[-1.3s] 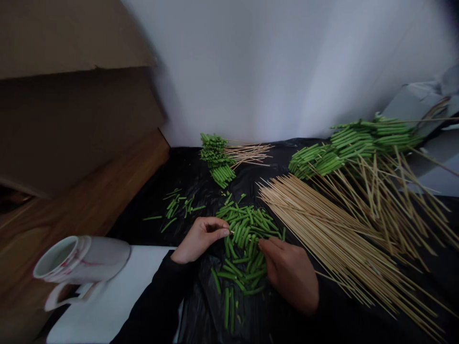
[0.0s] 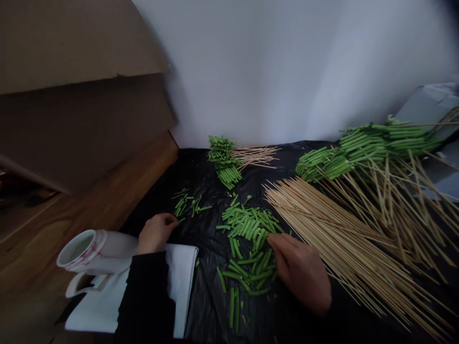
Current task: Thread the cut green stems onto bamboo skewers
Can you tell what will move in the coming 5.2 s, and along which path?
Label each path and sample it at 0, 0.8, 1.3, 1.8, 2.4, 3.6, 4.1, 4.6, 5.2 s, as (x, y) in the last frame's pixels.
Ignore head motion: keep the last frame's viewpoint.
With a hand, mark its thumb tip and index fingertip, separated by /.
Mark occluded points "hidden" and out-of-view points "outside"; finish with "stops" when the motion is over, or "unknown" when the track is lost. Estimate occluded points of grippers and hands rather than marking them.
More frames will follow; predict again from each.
bamboo skewer loaded with green stems: (263, 235) (261, 235) (260, 236) (260, 236) (259, 238) (258, 237) (255, 237) (215, 145) (233, 140)
cut green stem piece: hidden (231, 222) (232, 224) (232, 226) (233, 230) (232, 227) (230, 227) (185, 150) hidden
left hand: (176, 222)/(177, 224) (231, 222)/(233, 219) (234, 225)/(235, 222) (234, 226)/(234, 223) (236, 227)/(234, 225) (234, 223)/(237, 224) (232, 233)/(229, 232) (190, 154)/(185, 155) (218, 131)/(211, 128)
right hand: (277, 245)/(266, 245) (275, 245)/(263, 243) (274, 246)/(263, 245) (274, 248)/(264, 250) (273, 248)/(262, 247) (273, 246)/(262, 247) (270, 242)/(264, 241) (285, 231)/(277, 207) (282, 229)/(273, 208)

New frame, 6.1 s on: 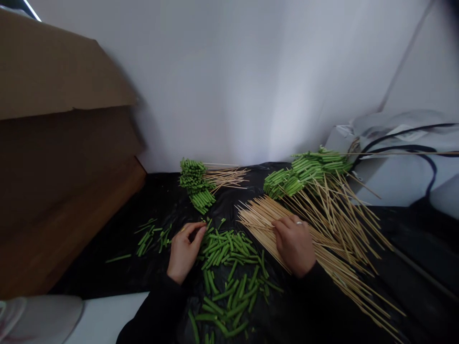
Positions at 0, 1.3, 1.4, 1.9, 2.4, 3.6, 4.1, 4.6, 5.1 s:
bamboo skewer: hidden (254, 233) (253, 238) (251, 241) (247, 248) (248, 251) (249, 252) (249, 255) (251, 257)
cut green stem piece: hidden hidden hidden (213, 247) (217, 239) (221, 240) (223, 239) (226, 244) (224, 245)
left hand: (207, 227)/(208, 225) (228, 258)/(223, 254) (227, 257)/(222, 254) (223, 245)/(223, 244) (219, 241)/(221, 234) (222, 245)/(223, 237) (223, 246)/(222, 238) (226, 250)/(226, 243) (226, 249)/(224, 244)
right hand: (277, 227)/(273, 228) (267, 243)/(255, 232) (266, 246)/(255, 236) (262, 251)/(251, 241) (258, 256)/(247, 244) (262, 259)/(248, 245) (262, 260)/(248, 247) (260, 264)/(247, 251) (259, 264)/(249, 256)

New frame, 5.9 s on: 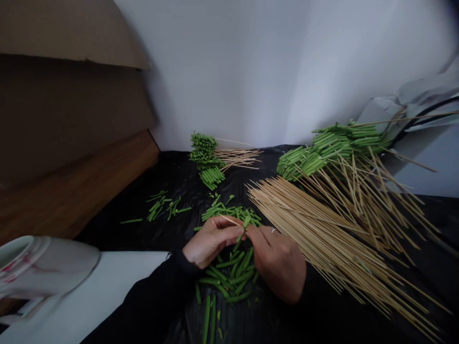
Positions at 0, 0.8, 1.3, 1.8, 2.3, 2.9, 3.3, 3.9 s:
bamboo skewer: (250, 229) (263, 210) (262, 213) (261, 215) (254, 223) stops
cut green stem piece: (245, 226) (249, 206) (247, 210) (246, 209) (239, 218) stops
cut green stem piece: hidden (215, 252) (214, 248) (216, 215) (211, 207) (214, 207) (214, 208) (218, 205)
left hand: (243, 228)/(241, 225) (215, 254)/(219, 249) (215, 258)/(226, 254) (227, 223)/(224, 222) (214, 204)/(215, 201) (215, 206)/(217, 204) (217, 207)/(217, 204) (219, 207)/(219, 204)
right hand: (256, 234)/(249, 235) (273, 220)/(268, 219) (269, 221)/(266, 221) (270, 222)/(264, 220) (266, 231)/(256, 224) stops

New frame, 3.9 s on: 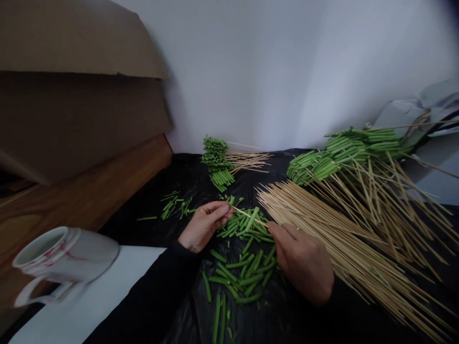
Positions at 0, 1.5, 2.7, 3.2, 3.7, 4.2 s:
bamboo skewer: (265, 225) (264, 231) (261, 232) (278, 211) (275, 213) (270, 217)
cut green stem piece: (252, 219) (249, 223) (247, 223) (265, 203) (261, 206) (258, 211)
cut green stem piece: (229, 205) (235, 209) (243, 221) (261, 201) (256, 204) (253, 209)
cut green stem piece: hidden hidden hidden hidden (253, 257) (228, 208)
left hand: (230, 208)/(230, 205) (236, 212)/(234, 213) (246, 220)/(244, 222) (266, 258)/(253, 255) (260, 260)/(259, 259) (230, 207)/(232, 206)
right hand: (278, 234)/(266, 227) (276, 239)/(262, 230) (272, 239)/(260, 232) (292, 220)/(281, 212) (289, 223)/(276, 218) (285, 229)/(272, 219)

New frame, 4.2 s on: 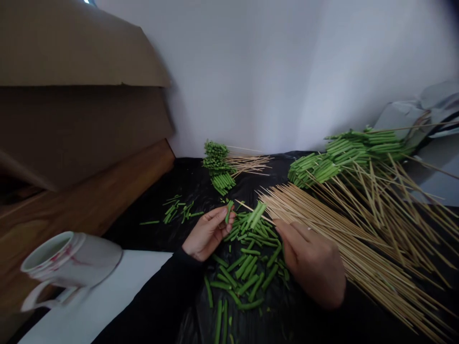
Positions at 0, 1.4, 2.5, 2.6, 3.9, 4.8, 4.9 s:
bamboo skewer: (271, 221) (265, 231) (265, 231) (265, 231) (266, 228) (277, 216) (277, 216)
cut green stem piece: (258, 215) (251, 225) (251, 225) (251, 226) (253, 221) (263, 209) (263, 209)
cut green stem piece: (254, 213) (247, 222) (247, 223) (247, 223) (249, 219) (258, 207) (259, 207)
cut green stem piece: (229, 212) (227, 210) (230, 209) (230, 209) (246, 216) (255, 205) (256, 205)
left hand: (231, 211)/(233, 209) (227, 210)/(228, 206) (231, 212)/(229, 210) (231, 212)/(230, 211) (246, 226)/(245, 221) (274, 261)/(272, 253) (279, 262)/(276, 256)
right hand: (286, 233)/(273, 223) (281, 241)/(266, 231) (278, 241)/(266, 233) (278, 241)/(266, 233) (280, 237)/(269, 230) (290, 226)/(279, 219) (290, 226)/(279, 219)

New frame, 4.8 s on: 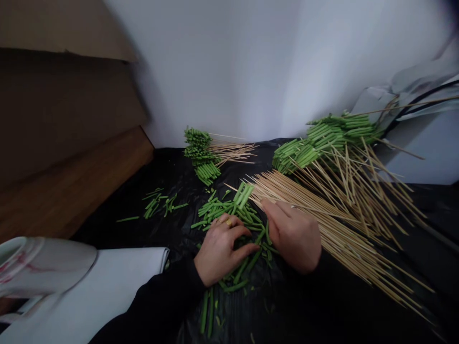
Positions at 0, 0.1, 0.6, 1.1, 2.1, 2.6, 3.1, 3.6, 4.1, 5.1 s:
bamboo skewer: (260, 203) (260, 203) (259, 202) (248, 216) (248, 219) (246, 222) (244, 221) (242, 223) stops
cut green stem piece: (246, 197) (246, 197) (245, 197) (234, 212) (234, 214) (232, 217) stops
cut green stem piece: (242, 195) (242, 195) (242, 195) (230, 211) (229, 213) (228, 216) (214, 207) stops
cut green stem piece: (238, 193) (239, 193) (238, 193) (226, 209) (226, 211) (224, 213) (216, 208) (207, 203) stops
cut green stem piece: hidden hidden (226, 212) (205, 198) (208, 202) (213, 205) (207, 200) (203, 201) stops
left hand: (257, 246)/(256, 238) (262, 246)/(259, 241) (230, 216)/(229, 211) (207, 199)/(208, 195) (211, 205)/(212, 201) (215, 209)/(215, 207) (224, 215)/(227, 210) (222, 213)/(219, 212) (220, 208)/(223, 206) (219, 207)/(219, 208)
right hand: (272, 211)/(262, 206) (272, 211)/(262, 206) (273, 212)/(260, 205) (263, 226)/(250, 217) (260, 227)/(250, 219) (259, 230)/(248, 223) (254, 229)/(244, 221) (255, 231)/(243, 224) stops

